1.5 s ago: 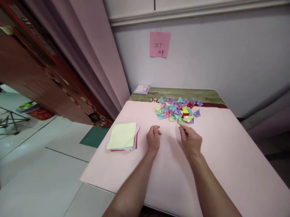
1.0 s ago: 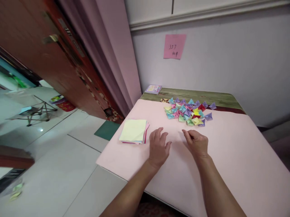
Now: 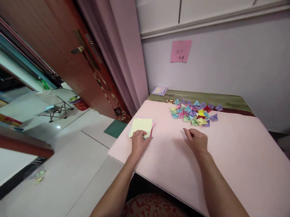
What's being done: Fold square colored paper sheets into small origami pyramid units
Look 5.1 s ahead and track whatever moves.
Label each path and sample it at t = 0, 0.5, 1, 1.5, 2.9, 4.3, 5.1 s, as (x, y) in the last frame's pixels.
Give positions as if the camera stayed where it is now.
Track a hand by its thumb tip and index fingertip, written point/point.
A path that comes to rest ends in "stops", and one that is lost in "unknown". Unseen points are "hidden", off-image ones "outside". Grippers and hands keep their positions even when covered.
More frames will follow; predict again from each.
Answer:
pale yellow paper sheet: (141, 126) (141, 125) (142, 125) (141, 125) (168, 136) (163, 134) (165, 133)
left hand: (150, 137)/(147, 136) (145, 133)/(147, 136) (145, 131)/(143, 137) (143, 133)/(144, 135) (160, 140)/(161, 131) (158, 126)/(161, 121) (154, 120)/(158, 121)
right hand: (185, 129)/(189, 137) (186, 129)/(189, 136) (185, 130)/(189, 137) (189, 129)/(188, 136) (188, 139)/(182, 128) (173, 131)/(179, 121) (174, 129)/(177, 132)

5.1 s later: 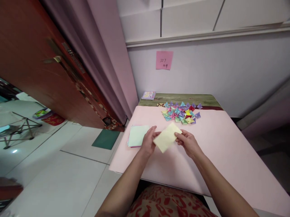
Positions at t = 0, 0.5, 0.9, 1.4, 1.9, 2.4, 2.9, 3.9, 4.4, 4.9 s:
pale yellow paper sheet: (167, 137) (164, 133) (168, 135) (170, 136) (171, 139) (173, 138) (173, 138) (173, 138) (175, 140) (174, 140)
left hand: (156, 128)/(157, 127) (168, 135)/(166, 135) (171, 138)/(171, 139) (174, 141)/(173, 139) (167, 134)/(167, 134) (174, 142)/(173, 141) (171, 142)/(171, 138) (174, 143)/(173, 142) (174, 143)/(173, 143) (171, 141)/(172, 142)
right hand: (174, 134)/(176, 134) (173, 146)/(179, 131) (178, 144)/(177, 142) (175, 140)/(175, 138) (175, 142)/(174, 144) (176, 141)/(176, 139) (176, 143)/(178, 138) (176, 149)/(173, 142) (175, 146)/(175, 142) (173, 148)/(171, 145)

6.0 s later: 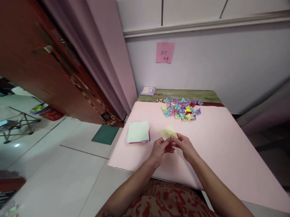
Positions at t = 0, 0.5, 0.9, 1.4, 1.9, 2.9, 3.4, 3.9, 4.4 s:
pale yellow paper sheet: (169, 133) (172, 142) (171, 139) (171, 134) (172, 134) (168, 136) (171, 137) (169, 136) (169, 136)
left hand: (171, 139)/(173, 141) (171, 137)/(171, 141) (173, 139)/(172, 139) (171, 136)/(171, 135) (173, 137)/(172, 136) (173, 137)/(170, 138) (171, 136)/(169, 136) stops
right hand: (172, 137)/(170, 136) (173, 137)/(173, 140) (175, 133)/(174, 137) (174, 138)/(176, 128) (175, 141)/(172, 137) (173, 137)/(171, 137) (172, 137)/(173, 135) (175, 138)/(172, 135) (173, 139)/(174, 138)

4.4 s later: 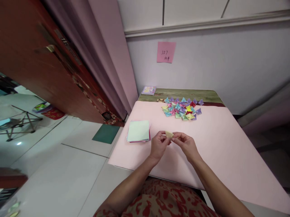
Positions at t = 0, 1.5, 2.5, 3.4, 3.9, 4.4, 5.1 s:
pale yellow paper sheet: (169, 135) (175, 139) (169, 135) (170, 136) (169, 135) (170, 135) (171, 138)
left hand: (172, 138)/(169, 135) (174, 141)/(173, 142) (171, 137)/(168, 136) (171, 136)/(170, 136) (174, 138)/(169, 139) (169, 138)/(169, 129) (172, 136)/(168, 135)
right hand: (173, 138)/(174, 138) (177, 138)/(179, 143) (173, 137)/(172, 136) (174, 137)/(173, 136) (173, 135)/(172, 132) (170, 137)/(171, 137) (172, 136)/(172, 136)

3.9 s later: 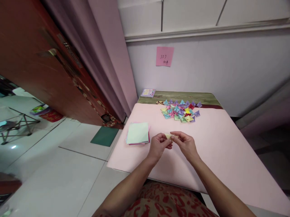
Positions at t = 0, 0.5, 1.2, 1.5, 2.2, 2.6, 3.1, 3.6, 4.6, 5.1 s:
pale yellow paper sheet: (169, 137) (169, 137) (170, 139) (171, 139) (170, 138) (170, 144) (167, 148) stops
left hand: (173, 139)/(168, 140) (169, 139)/(168, 130) (171, 137)/(167, 136) (170, 138)/(168, 137) (171, 138)/(172, 137) (170, 144)/(169, 148) (163, 137)/(160, 136) (165, 146)/(165, 144) stops
right hand: (172, 137)/(171, 134) (169, 138)/(170, 138) (171, 138)/(172, 138) (174, 137)/(171, 137) (173, 138)/(171, 137) (171, 143)/(172, 146) (177, 135)/(177, 140) (170, 149)/(169, 147) (172, 149)/(170, 149) (171, 151)/(172, 152)

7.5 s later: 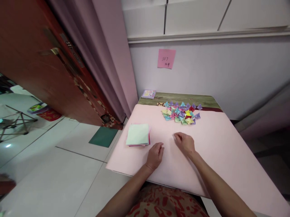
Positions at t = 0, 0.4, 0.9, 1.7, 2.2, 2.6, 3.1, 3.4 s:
pale green paper sheet: (138, 134) (138, 134) (138, 132) (138, 131) (139, 132) (139, 132) (172, 144) (172, 151)
left hand: (163, 149)/(164, 146) (154, 141)/(152, 137) (147, 142)/(145, 138) (145, 139)/(144, 138) unknown
right hand: (177, 135)/(175, 136) (179, 145)/(177, 145) (178, 145)/(177, 145) (179, 145)/(178, 145) (179, 145)/(177, 145) (179, 145)/(178, 145) (181, 147)/(185, 135) (186, 150)/(180, 138)

